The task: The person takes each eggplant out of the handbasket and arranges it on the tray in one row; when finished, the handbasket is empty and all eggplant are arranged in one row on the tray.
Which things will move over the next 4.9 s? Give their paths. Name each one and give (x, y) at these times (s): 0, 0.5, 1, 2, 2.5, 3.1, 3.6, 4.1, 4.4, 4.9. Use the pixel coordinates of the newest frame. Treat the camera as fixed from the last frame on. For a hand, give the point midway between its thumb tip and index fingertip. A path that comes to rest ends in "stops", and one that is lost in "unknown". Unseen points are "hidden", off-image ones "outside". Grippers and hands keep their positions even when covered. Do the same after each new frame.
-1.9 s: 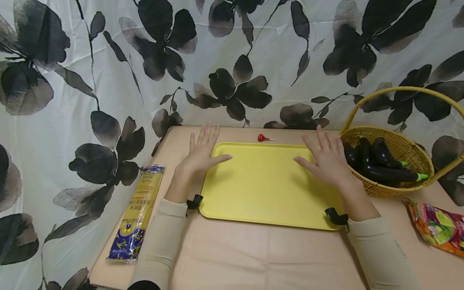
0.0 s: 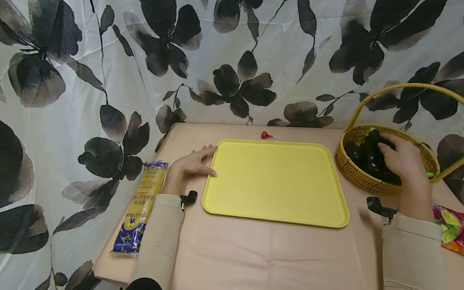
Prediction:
dark purple eggplant: (378, 142) (376, 138) (347, 136) (254, 151) (235, 163) (226, 166) stops
right hand: (385, 134) (371, 135) (343, 136) (247, 150) (228, 165) (218, 164) (215, 163) (220, 163) (225, 161) (258, 156)

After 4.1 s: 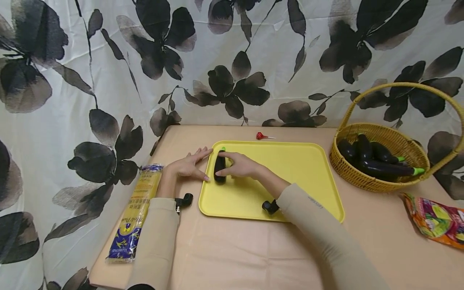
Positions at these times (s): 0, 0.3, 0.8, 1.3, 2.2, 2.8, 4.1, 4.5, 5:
right hand: (215, 164) (220, 162) (252, 155) (290, 140) (352, 133) (358, 138) (361, 145) stops

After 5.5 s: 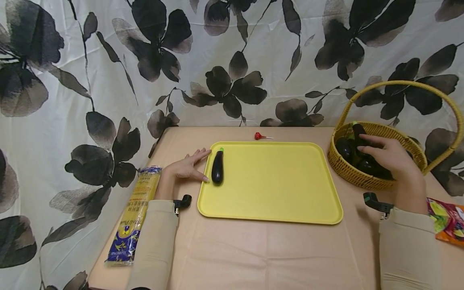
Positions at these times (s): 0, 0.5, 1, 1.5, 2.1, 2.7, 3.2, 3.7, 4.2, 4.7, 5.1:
dark purple eggplant: (360, 138) (359, 134) (352, 135) (330, 134) (288, 140) (260, 153) (249, 160) (240, 165) (235, 167) (231, 167) (227, 168)
right hand: (361, 139) (357, 137) (352, 140) (331, 138) (287, 148) (257, 160) (245, 166) (235, 171) (229, 172) (225, 172) (223, 172)

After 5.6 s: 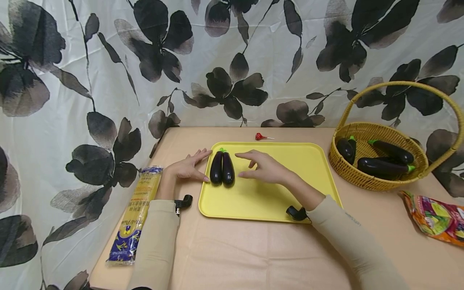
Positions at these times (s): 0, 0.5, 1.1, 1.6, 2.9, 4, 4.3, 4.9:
dark purple eggplant: (345, 150) (345, 150) (345, 150) hidden (345, 147) (348, 146) (348, 142) (348, 139)
right hand: (235, 165) (256, 157) (298, 132) (321, 130) (339, 143) (345, 145) stops

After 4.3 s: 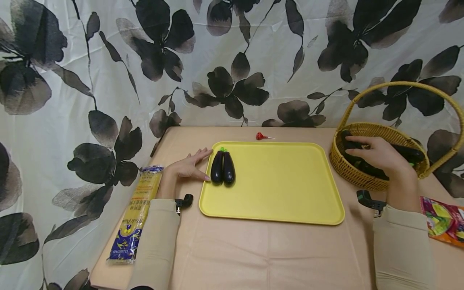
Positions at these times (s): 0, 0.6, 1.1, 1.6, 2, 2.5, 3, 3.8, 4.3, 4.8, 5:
dark purple eggplant: (349, 143) (349, 139) (346, 139) (322, 141) (300, 142) (285, 147) (264, 153) (243, 164) stops
right hand: (346, 143) (344, 144) (339, 144) (318, 146) (298, 145) (282, 149) (261, 156) (239, 168) stops

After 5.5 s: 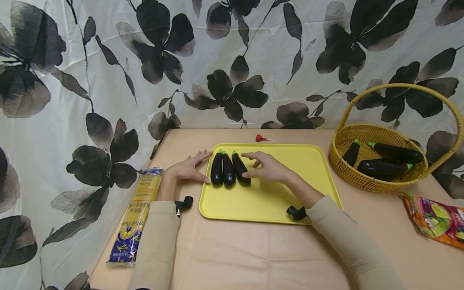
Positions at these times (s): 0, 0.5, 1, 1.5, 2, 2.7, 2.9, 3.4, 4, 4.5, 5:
long dark purple eggplant: (383, 168) (383, 168) (383, 168) (383, 168) (383, 168) (381, 168) (381, 167) (377, 166) (366, 152) (363, 141) (349, 135)
right hand: (241, 165) (268, 153) (295, 144) (322, 139) (354, 144) (378, 157) (378, 158) (369, 159) (361, 156) (359, 144) (347, 136)

